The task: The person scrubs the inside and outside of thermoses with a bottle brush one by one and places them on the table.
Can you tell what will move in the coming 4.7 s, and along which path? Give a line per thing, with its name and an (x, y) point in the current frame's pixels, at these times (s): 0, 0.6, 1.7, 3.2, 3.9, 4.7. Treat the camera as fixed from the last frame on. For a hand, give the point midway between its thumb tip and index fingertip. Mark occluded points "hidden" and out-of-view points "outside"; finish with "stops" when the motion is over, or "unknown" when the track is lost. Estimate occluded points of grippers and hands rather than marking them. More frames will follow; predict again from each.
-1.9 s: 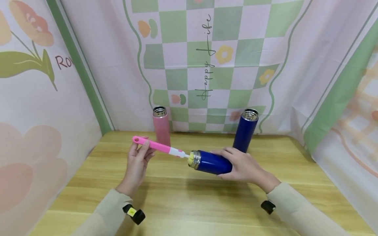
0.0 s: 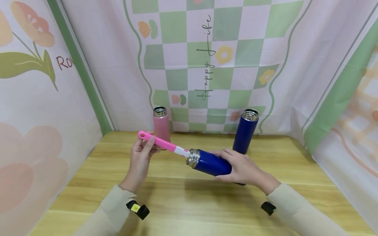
pink bottle brush with yellow sponge: (179, 150) (172, 146) (164, 141) (164, 137) (163, 146) (163, 145)
blue thermos: (216, 165) (222, 163) (231, 160) (227, 160) (228, 154) (229, 154)
left hand: (162, 135) (152, 131) (141, 128) stops
right hand: (220, 165) (225, 163) (235, 160) (232, 160) (234, 155) (234, 156)

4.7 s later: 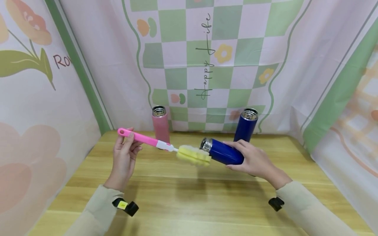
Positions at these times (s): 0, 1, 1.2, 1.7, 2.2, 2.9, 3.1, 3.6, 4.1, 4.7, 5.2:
pink bottle brush with yellow sponge: (162, 145) (161, 135) (161, 135) (160, 135) (157, 138) (155, 140) (156, 141) (157, 139) (160, 139) (163, 133) (167, 145)
blue thermos: (228, 154) (225, 158) (225, 157) (225, 156) (225, 155) (226, 156) (227, 157) (225, 158) (222, 157) (221, 155) (221, 149)
left hand: (141, 130) (138, 129) (138, 129) (137, 130) (135, 131) (133, 132) (133, 132) (134, 131) (137, 132) (139, 130) (145, 135)
right hand: (233, 155) (230, 159) (230, 158) (231, 157) (231, 155) (230, 153) (231, 150) (231, 150) (232, 142) (232, 141) (233, 138)

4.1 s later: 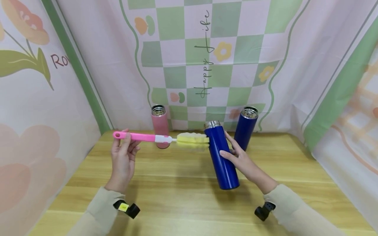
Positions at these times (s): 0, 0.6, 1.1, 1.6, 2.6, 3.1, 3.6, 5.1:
pink bottle brush with yellow sponge: (159, 138) (162, 133) (166, 145) (167, 157) (168, 145) (163, 132) (161, 129) (166, 145)
blue thermos: (222, 156) (220, 154) (221, 149) (223, 146) (223, 151) (222, 152) (221, 152) (222, 148)
left hand: (136, 131) (138, 130) (143, 135) (147, 141) (147, 133) (140, 128) (139, 129) (144, 142)
right hand: (232, 141) (231, 140) (233, 137) (237, 134) (234, 138) (232, 139) (230, 140) (234, 137)

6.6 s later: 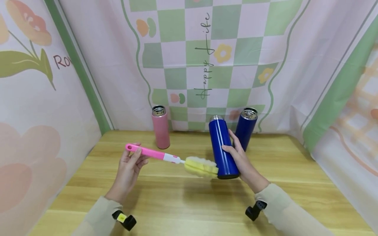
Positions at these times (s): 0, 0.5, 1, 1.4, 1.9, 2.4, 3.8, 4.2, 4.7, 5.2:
pink bottle brush with yellow sponge: (169, 157) (168, 152) (165, 138) (164, 134) (164, 133) (167, 135) (170, 155) (171, 152) (171, 143) (169, 136)
left hand: (148, 146) (147, 142) (144, 134) (143, 132) (142, 130) (145, 132) (150, 142) (151, 140) (150, 133) (148, 129)

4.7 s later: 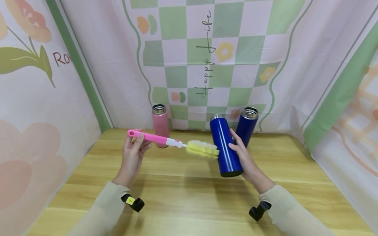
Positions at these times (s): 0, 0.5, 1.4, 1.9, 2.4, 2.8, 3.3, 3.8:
pink bottle brush with yellow sponge: (171, 142) (169, 135) (168, 128) (170, 131) (177, 147) (178, 154) (175, 155) (173, 149)
left hand: (150, 132) (148, 128) (147, 127) (149, 129) (157, 137) (158, 140) (154, 139) (152, 136)

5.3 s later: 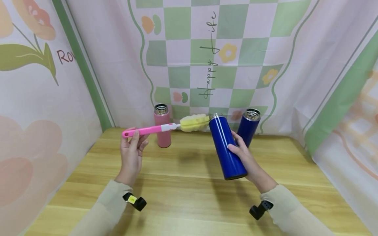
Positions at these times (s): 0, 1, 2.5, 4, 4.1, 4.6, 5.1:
pink bottle brush with yellow sponge: (166, 128) (174, 150) (189, 166) (185, 165) (186, 165) (195, 167) (201, 169)
left hand: (144, 129) (153, 140) (170, 152) (166, 150) (167, 150) (176, 150) (183, 152)
right hand: (239, 137) (246, 132) stops

